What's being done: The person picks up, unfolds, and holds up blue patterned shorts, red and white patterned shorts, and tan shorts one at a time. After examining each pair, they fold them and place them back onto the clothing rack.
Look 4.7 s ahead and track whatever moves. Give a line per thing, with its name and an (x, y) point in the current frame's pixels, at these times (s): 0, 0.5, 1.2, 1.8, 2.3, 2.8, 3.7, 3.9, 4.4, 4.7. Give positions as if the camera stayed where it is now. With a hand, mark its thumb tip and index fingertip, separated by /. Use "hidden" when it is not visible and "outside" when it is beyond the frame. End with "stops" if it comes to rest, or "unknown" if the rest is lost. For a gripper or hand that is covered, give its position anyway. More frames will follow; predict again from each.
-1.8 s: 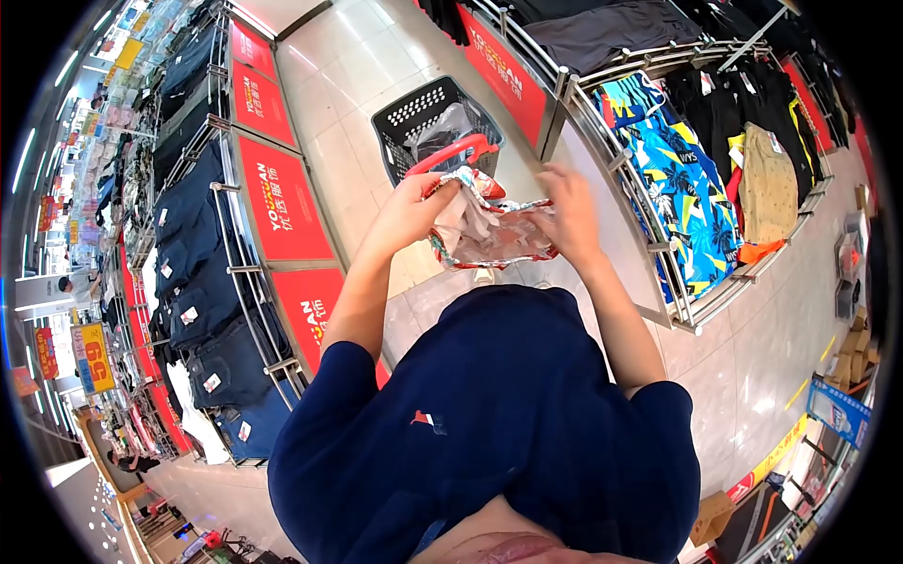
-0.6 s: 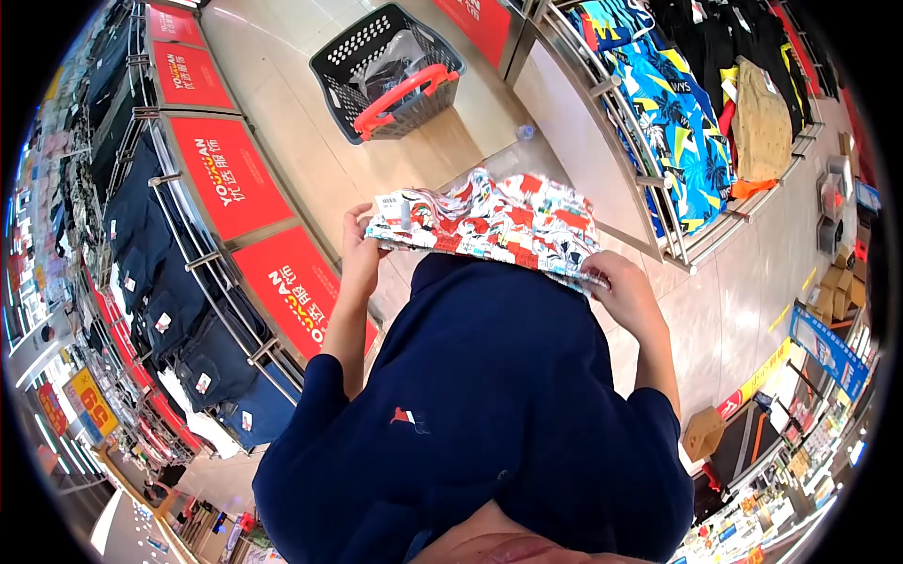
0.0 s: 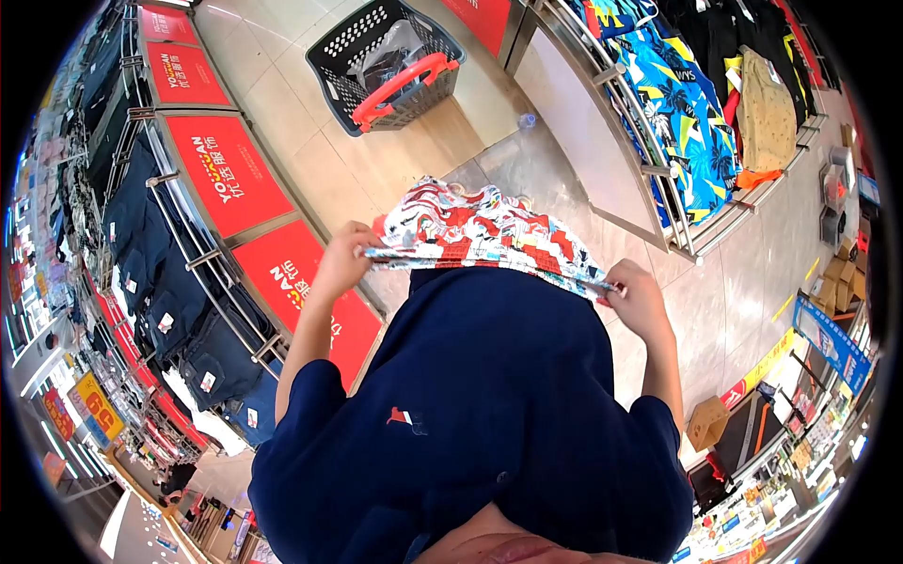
red and white patterned shorts: (480, 237) (497, 239) (541, 157) (582, 136) (563, 156) (515, 183) (475, 174) (473, 161) (446, 125) (422, 134)
left hand: (368, 259)/(379, 247) (404, 295)/(411, 277) (441, 108)/(446, 119) (557, 176)/(548, 132) (511, 174)/(515, 139) (460, 167)/(470, 145) (417, 142)/(430, 126) (423, 121)/(439, 104) (359, 86)/(370, 61) (356, 91)/(369, 71)
right hand: (611, 290)/(611, 286) (584, 314)/(585, 287) (637, 146)/(637, 143) (556, 175)/(566, 157) (564, 239)/(538, 183) (579, 170)/(577, 154) (576, 161)/(582, 134) (547, 208)/(560, 119) (541, 132)/(548, 100) (496, 117)/(497, 87)

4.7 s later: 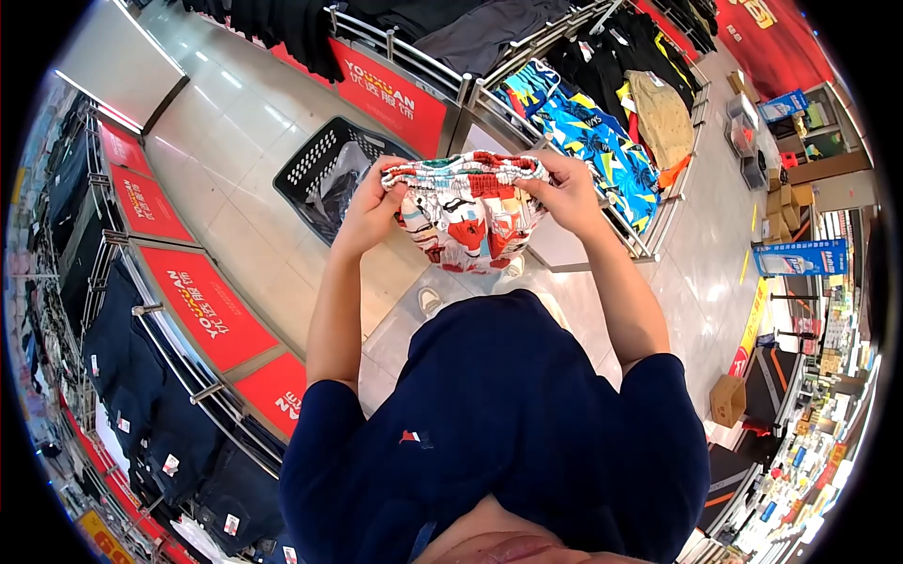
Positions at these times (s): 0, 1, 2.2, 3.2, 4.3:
red and white patterned shorts: (466, 207) (509, 166) (571, 116) (620, 130) (595, 119)
left hand: (405, 183)/(409, 167) (569, 131)/(549, 90) (572, 33)/(557, 6) (630, 48)/(605, 43) (552, 25)/(547, 39)
right hand: (517, 182)/(511, 164) (552, 192)/(527, 202) (605, 166)/(609, 163) (551, 196)/(534, 203) (651, 181)/(646, 175)

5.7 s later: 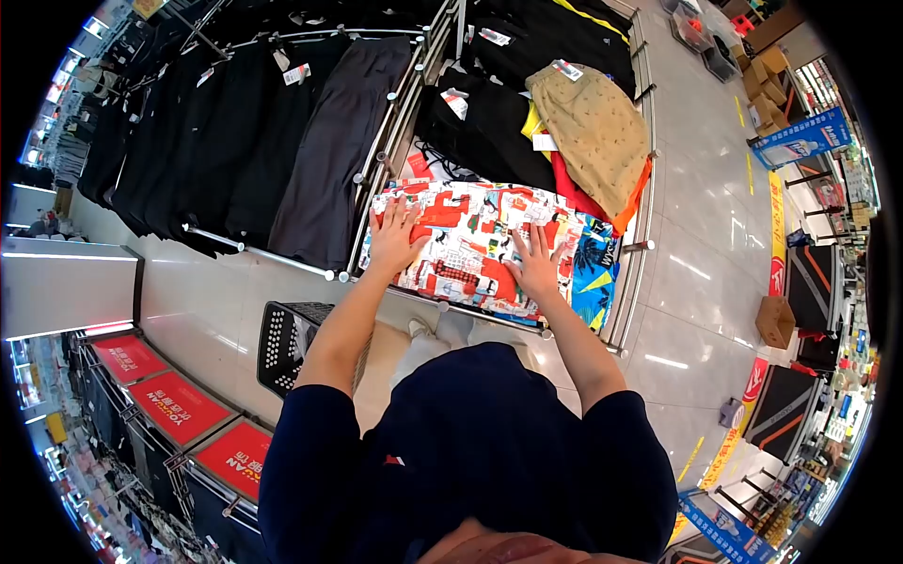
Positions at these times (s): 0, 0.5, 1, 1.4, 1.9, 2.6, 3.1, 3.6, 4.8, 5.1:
tan shorts: (593, 134) (593, 134) (593, 134) (593, 134) (591, 131) (618, 118) (530, 331) (381, 323) (405, 476) (432, 485)
left hand: (427, 237)/(417, 204) (429, 228)/(423, 195) (469, 280)/(476, 244) (462, 291)/(470, 262) (471, 324)/(473, 314) (443, 322)/(454, 319) (506, 281)/(525, 264) (398, 400)/(403, 370) (377, 493)/(381, 481) (416, 508)/(412, 490)
right hand: (508, 263)/(516, 231) (522, 274)/(532, 246) (529, 219)/(534, 195) (531, 272)/(532, 246) (610, 191)/(609, 187) (639, 143)/(636, 136) (498, 436)/(485, 441) (504, 344)/(481, 286) (419, 532)/(395, 507) (442, 521)/(444, 501)

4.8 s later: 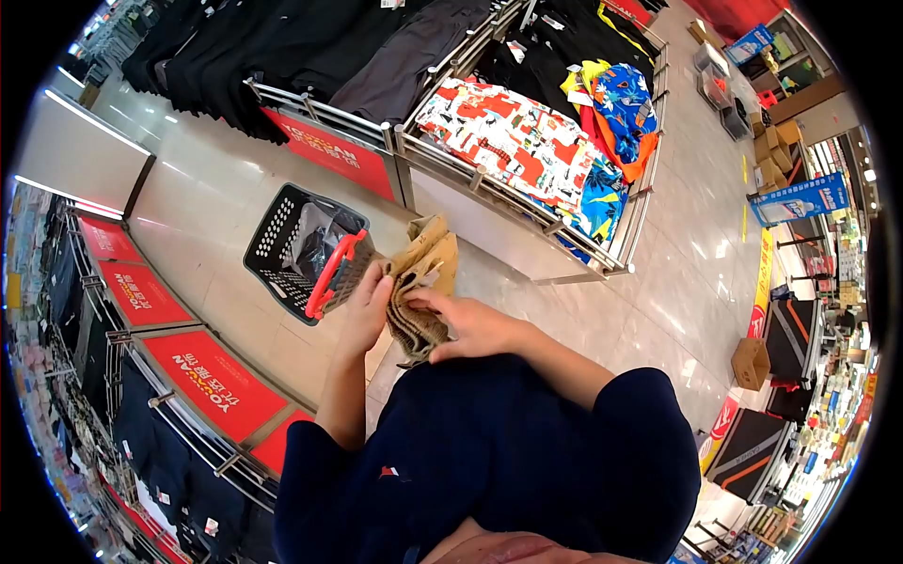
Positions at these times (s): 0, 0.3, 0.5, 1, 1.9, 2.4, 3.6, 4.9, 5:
tan shorts: (420, 289) (456, 323) (473, 341) (521, 389) (506, 352) (505, 342) (502, 387) (522, 343) (514, 327)
left hand: (392, 276)/(401, 266) (432, 313)/(432, 293) (430, 337)/(433, 315) (492, 389)/(494, 363) (406, 381)/(401, 373) (387, 359)/(387, 361) (430, 443)/(428, 430) (403, 362)/(404, 352) (406, 346)/(408, 339)
right hand: (429, 349)/(410, 297) (460, 343)/(468, 311) (500, 339)/(500, 302) (525, 363)/(509, 335) (588, 307)/(582, 297) (596, 282)/(586, 272) (581, 367)/(573, 360) (607, 299)/(602, 290) (600, 283)/(596, 278)

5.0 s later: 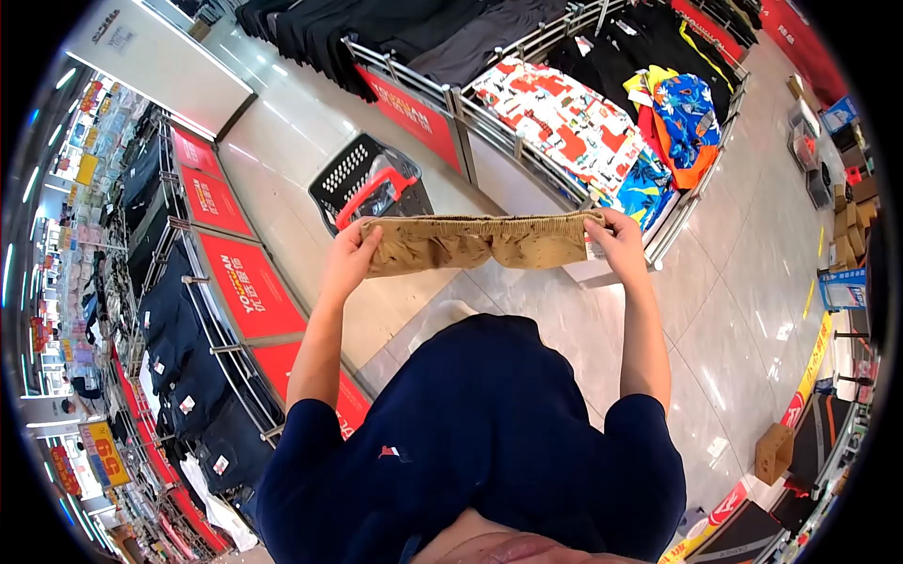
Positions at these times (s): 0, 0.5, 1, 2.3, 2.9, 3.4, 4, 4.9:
tan shorts: (483, 241) (493, 229) (481, 234) (475, 223) (508, 234) (484, 266) (464, 250) (494, 269)
left hand: (379, 228)/(385, 225) (399, 208)/(405, 207) (483, 249)/(486, 246) (446, 107)/(460, 107) (463, 163)/(483, 159) (447, 213)/(463, 213) (421, 217)/(439, 203) (452, 246)/(461, 235)
right hand: (586, 224)/(585, 222) (587, 201)/(587, 205) (496, 234)/(505, 230) (489, 121)/(477, 112) (508, 169)/(501, 163) (540, 265)/(542, 250) (523, 244)/(522, 235) (548, 292)/(560, 283)

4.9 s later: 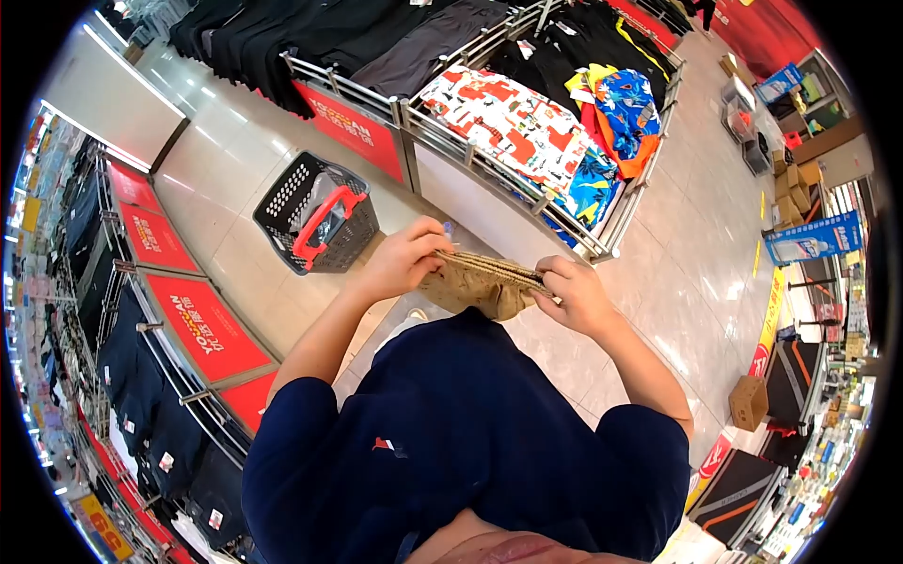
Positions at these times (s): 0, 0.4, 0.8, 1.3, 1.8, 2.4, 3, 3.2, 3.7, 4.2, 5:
tan shorts: (484, 282) (485, 264) (478, 259) (489, 256) (454, 238) (531, 111) (576, 95) (569, 112) (543, 133) (543, 135) (549, 138)
left hand: (438, 264)/(449, 253) (451, 237)/(460, 222) (447, 234)/(456, 214) (482, 260)/(476, 236) (472, 222)/(475, 196) (479, 185)/(494, 190) (457, 135)/(465, 141) (458, 112)/(461, 121) (471, 95)/(465, 106) (468, 104)/(449, 115) (491, 153)/(507, 111)
right hand: (537, 296)/(548, 287) (544, 267)/(548, 237) (527, 250)/(517, 229) (530, 254)/(519, 229) (478, 240)/(505, 205) (583, 51)/(572, 48) (642, 58)/(632, 53) (647, 93)/(640, 93) (610, 177)/(605, 178) (608, 178)/(617, 184) (576, 180)/(600, 159)

